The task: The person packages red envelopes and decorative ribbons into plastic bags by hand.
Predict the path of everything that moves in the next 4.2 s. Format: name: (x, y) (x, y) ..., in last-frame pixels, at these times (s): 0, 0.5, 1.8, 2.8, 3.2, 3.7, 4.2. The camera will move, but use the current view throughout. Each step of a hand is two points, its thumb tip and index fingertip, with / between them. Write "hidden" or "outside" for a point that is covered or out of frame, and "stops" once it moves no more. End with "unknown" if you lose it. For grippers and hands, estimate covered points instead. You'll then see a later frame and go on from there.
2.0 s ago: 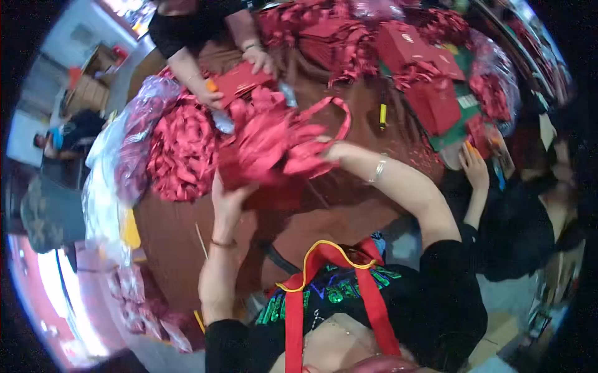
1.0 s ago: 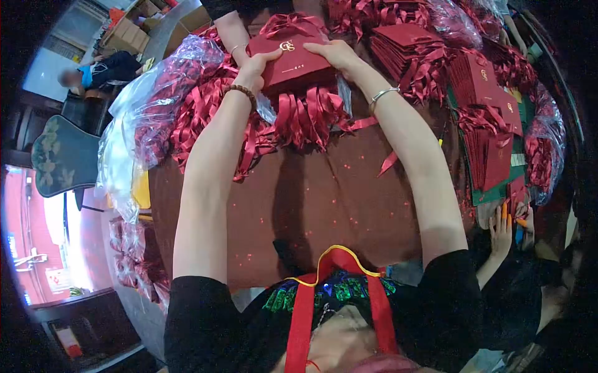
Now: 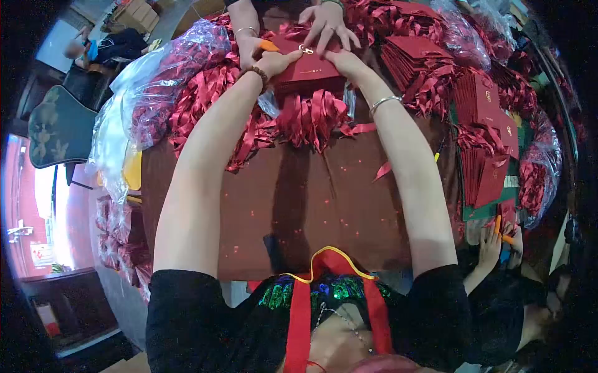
stack of red paper bags with ribbon handles: (418, 63) (418, 63) (418, 63) (408, 68) (403, 141) (296, 189) (302, 192)
left hand: (297, 53)/(285, 64) (287, 56)/(273, 61) (299, 77)/(295, 58) (403, 83)/(399, 68) (372, 165)/(309, 84) (282, 207)/(262, 174) (291, 217)/(272, 165)
right hand: (319, 54)/(324, 59) (311, 53)/(321, 51) (424, 57)/(424, 60) (419, 82)/(439, 66) (423, 158)/(429, 104) (307, 193)/(306, 145) (364, 171)/(346, 136)

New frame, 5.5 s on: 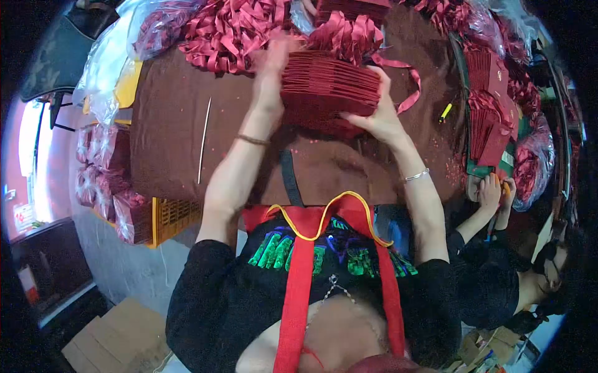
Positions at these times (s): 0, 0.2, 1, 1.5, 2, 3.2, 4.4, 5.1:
stack of red paper bags with ribbon handles: (329, 91) (332, 94) (351, 101) (349, 104) (341, 107) (341, 90) (343, 79) (323, 89)
left hand: (258, 46)/(298, 34) (258, 43)/(306, 34) (329, 101)/(345, 67) (326, 93)/(340, 72) (321, 105)/(330, 83) (323, 99)/(319, 66) (323, 90)/(293, 54) (306, 103)/(300, 77)
right hand: (347, 114)/(370, 68) (350, 116)/(372, 69) (381, 117)/(382, 109) (387, 104)/(398, 75) (349, 128)/(367, 72) (353, 113)/(381, 83) (367, 87)/(380, 57) (325, 108)/(327, 91)

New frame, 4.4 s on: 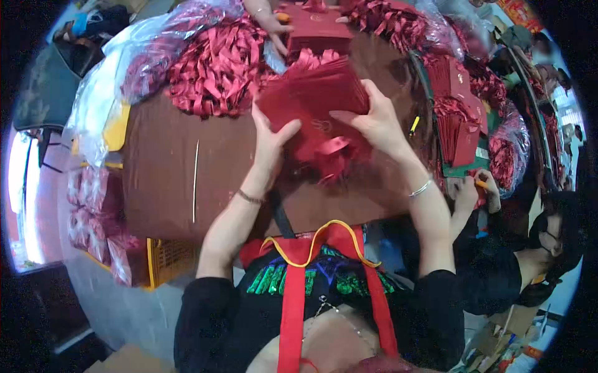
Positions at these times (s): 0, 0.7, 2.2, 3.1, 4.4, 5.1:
stack of red paper bags with ribbon handles: (316, 112) (299, 124) (278, 137) (289, 127) (283, 129) (282, 133)
left hand: (300, 124)/(270, 94) (286, 138)/(277, 115) (291, 122)/(290, 116) (276, 151)/(272, 122) (248, 135)/(251, 120) (248, 136)/(253, 124)
right hand: (336, 116)/(345, 87) (303, 140)/(303, 125) (286, 140)/(299, 101) (306, 152)/(313, 121) (307, 126)/(299, 120) (298, 146)/(305, 126)

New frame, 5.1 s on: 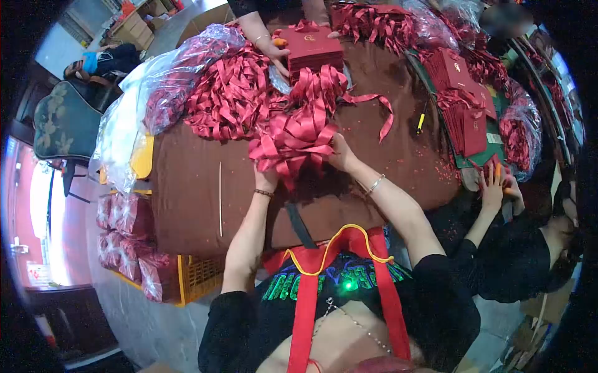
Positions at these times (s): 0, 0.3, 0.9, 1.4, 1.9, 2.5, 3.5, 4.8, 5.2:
stack of red paper bags with ribbon handles: (295, 147) (307, 147) (346, 136) (365, 128) (351, 127) (310, 25) (308, 31) (317, 37) (319, 34)
left hand: (265, 153)/(269, 142) (249, 159)/(252, 141) (292, 130)/(279, 96) (352, 134)/(333, 95) (332, 120)/(330, 107) (288, 30)/(293, 35) (290, 36)/(291, 48) (293, 40)/(289, 50) (286, 41)/(275, 38)
right hand: (311, 157)/(315, 139) (333, 146)/(325, 126) (370, 117)/(358, 108) (372, 117)/(357, 99) (362, 117)/(346, 96) (344, 14)/(328, 16) (332, 23)/(327, 22) (331, 39)/(334, 36) (338, 29)/(328, 34)

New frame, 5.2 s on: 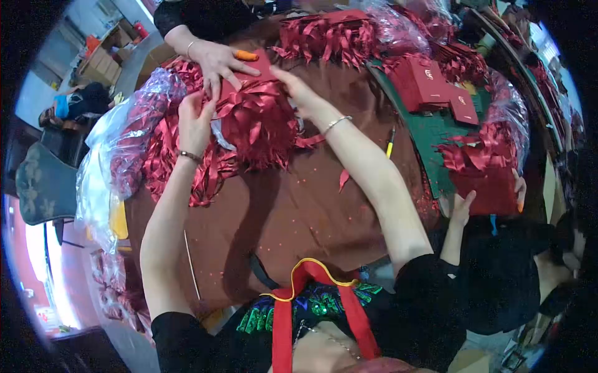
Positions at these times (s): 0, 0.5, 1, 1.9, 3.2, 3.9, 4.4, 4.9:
stack of red paper bags with ribbon handles: (250, 79) (250, 149) stops
stack of red paper bags with ribbon handles: (304, 35) (304, 35) (304, 35) (333, 68) (266, 228) (267, 249) (293, 233) (299, 252)
left hand: (212, 101)/(202, 97) (261, 92)/(250, 81) (262, 93)/(251, 80) (261, 95)/(248, 79) (258, 239)/(225, 185) (248, 247)/(246, 192) (286, 248)/(268, 221) (320, 291)/(306, 255)
right hand: (271, 69)/(264, 73) (331, 38)/(322, 50) (328, 26)/(322, 45) (346, 67)/(347, 56) (300, 246)/(303, 228) (307, 241)/(287, 211) (318, 268)/(325, 243) (335, 231)/(333, 217)

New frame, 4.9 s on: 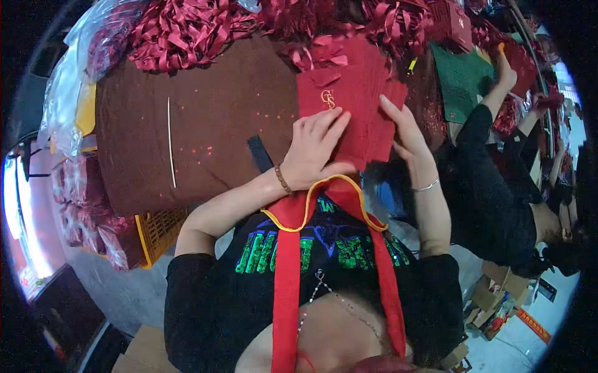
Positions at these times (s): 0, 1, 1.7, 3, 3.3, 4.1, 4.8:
stack of red paper bags with ribbon handles: (348, 104) (318, 107) (329, 111) (303, 102) (300, 103) (294, 103) (292, 110)
thin bunch of flat red paper bags: hidden hidden hidden (301, 36) (305, 47) outside hidden
left hand: (351, 167)/(348, 115) (287, 122)/(285, 43) (296, 112)/(300, 40) (262, 50)/(264, 21) (270, 41)/(287, 30) outside (260, 57)/(278, 48)
right hand: (381, 98)/(372, 89) (334, 74)/(327, 70) (398, 169)/(369, 137) (325, 119)/(362, 75) (324, 120)/(359, 77) (319, 125)/(344, 84) (313, 130)/(352, 89)

